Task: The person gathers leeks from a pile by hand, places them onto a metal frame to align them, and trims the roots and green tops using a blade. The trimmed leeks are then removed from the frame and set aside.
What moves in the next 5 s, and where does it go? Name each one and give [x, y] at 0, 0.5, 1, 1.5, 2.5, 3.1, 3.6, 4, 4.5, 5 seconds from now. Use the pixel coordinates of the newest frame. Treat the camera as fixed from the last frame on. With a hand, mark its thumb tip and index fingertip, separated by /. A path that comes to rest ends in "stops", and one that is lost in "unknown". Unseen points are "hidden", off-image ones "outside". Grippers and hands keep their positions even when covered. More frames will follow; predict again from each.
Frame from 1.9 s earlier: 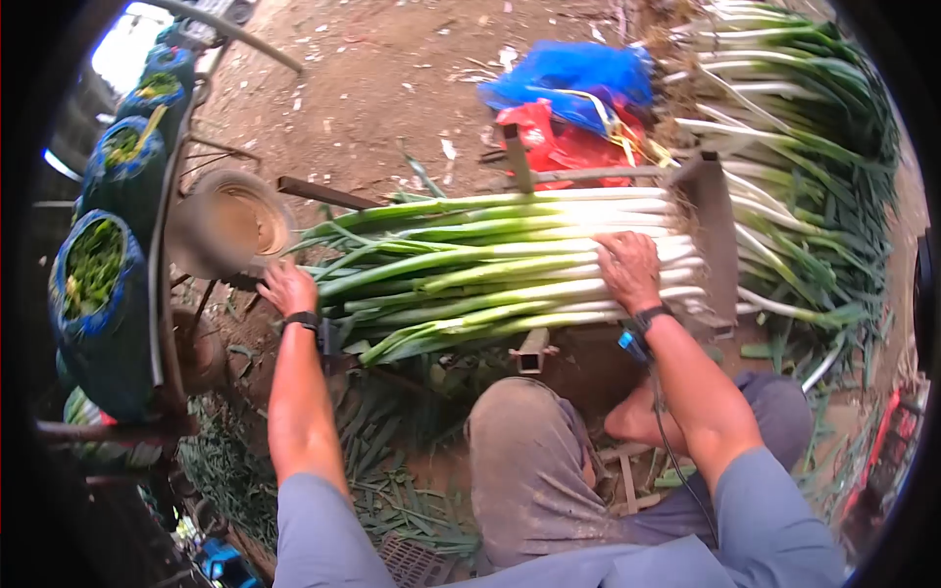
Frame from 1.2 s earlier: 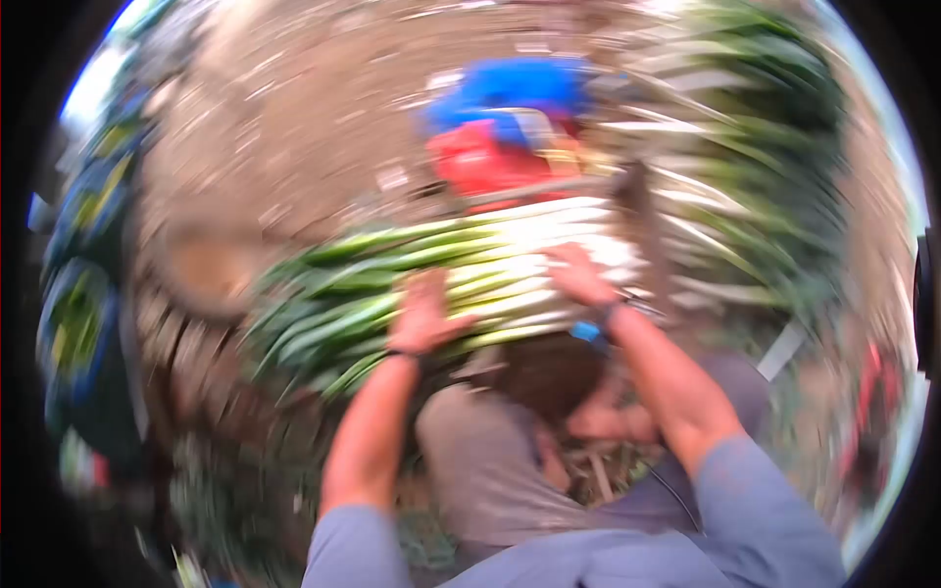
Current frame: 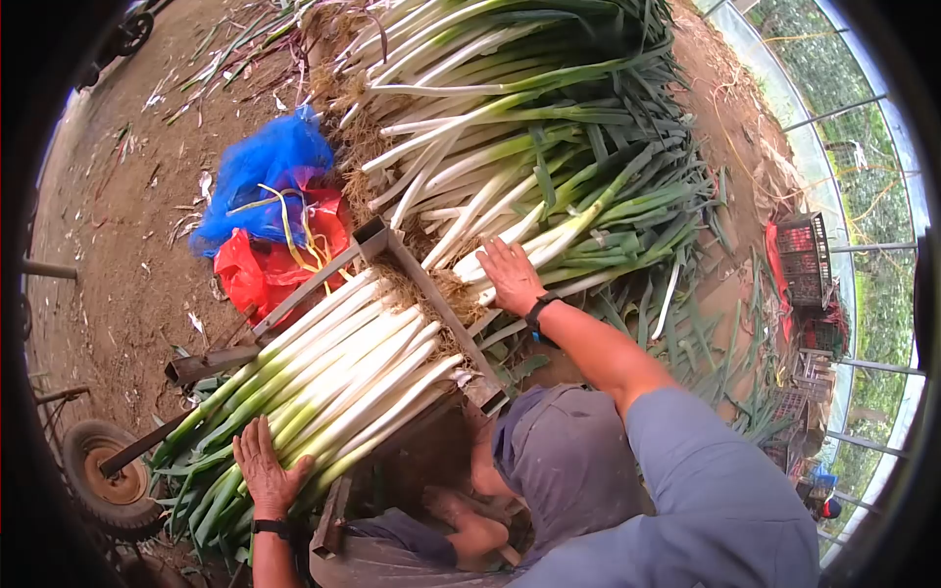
bunch of leeks: [541, 247] [550, 256] [598, 254] [771, 227] [716, 274] [705, 298] [735, 314] [763, 268] hidden [106, 265]
left hand: [310, 458]/[260, 418] [309, 457]/[260, 418] [307, 455]/[258, 418] [496, 523]/[478, 484] [740, 504]/[742, 478] [774, 491]/[757, 465] [844, 502]/[825, 467] [793, 488]/[818, 432] unknown
right hand: [495, 288]/[479, 252] [508, 295]/[494, 287] [595, 283]/[586, 271] [894, 333]/[888, 296] unknown

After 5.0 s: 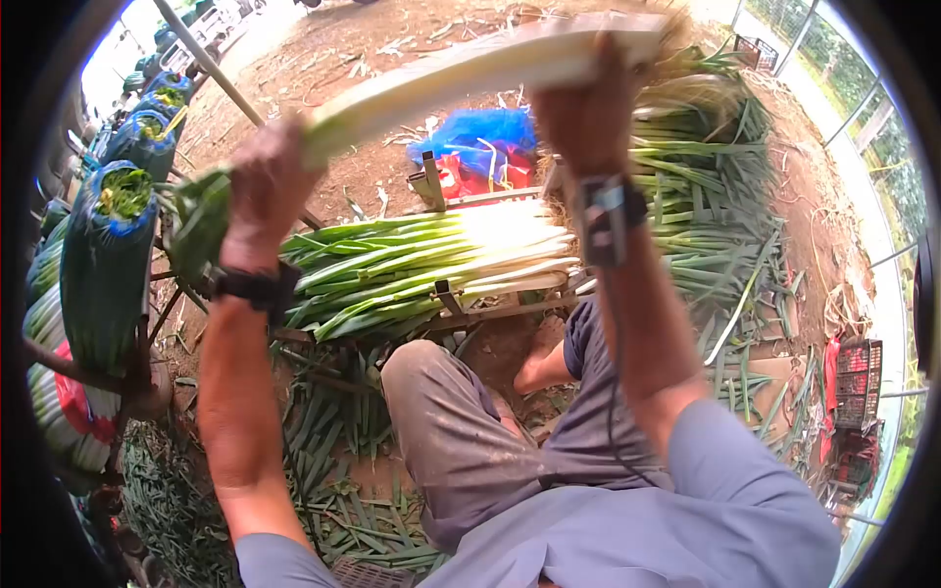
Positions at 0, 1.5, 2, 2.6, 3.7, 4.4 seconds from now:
bunch of leeks: [419, 91] [449, 260] [452, 276] [437, 280] stops
bunch of leeks: hidden [636, 231] [636, 231] [636, 231] [636, 231] [624, 249]
single leek: hidden hidden [619, 274] [619, 274] [624, 327] hidden
left hand: [315, 149]/[303, 121] [426, 246]/[422, 221] [440, 259]/[420, 234] [441, 262]/[419, 232] [445, 269]/[436, 227] [442, 269]/[434, 227]
right hand: [583, 53]/[568, 29] [505, 232]/[508, 220] [504, 233]/[506, 227] [509, 236]/[508, 236] [623, 325]/[621, 329] [610, 280]/[605, 277]

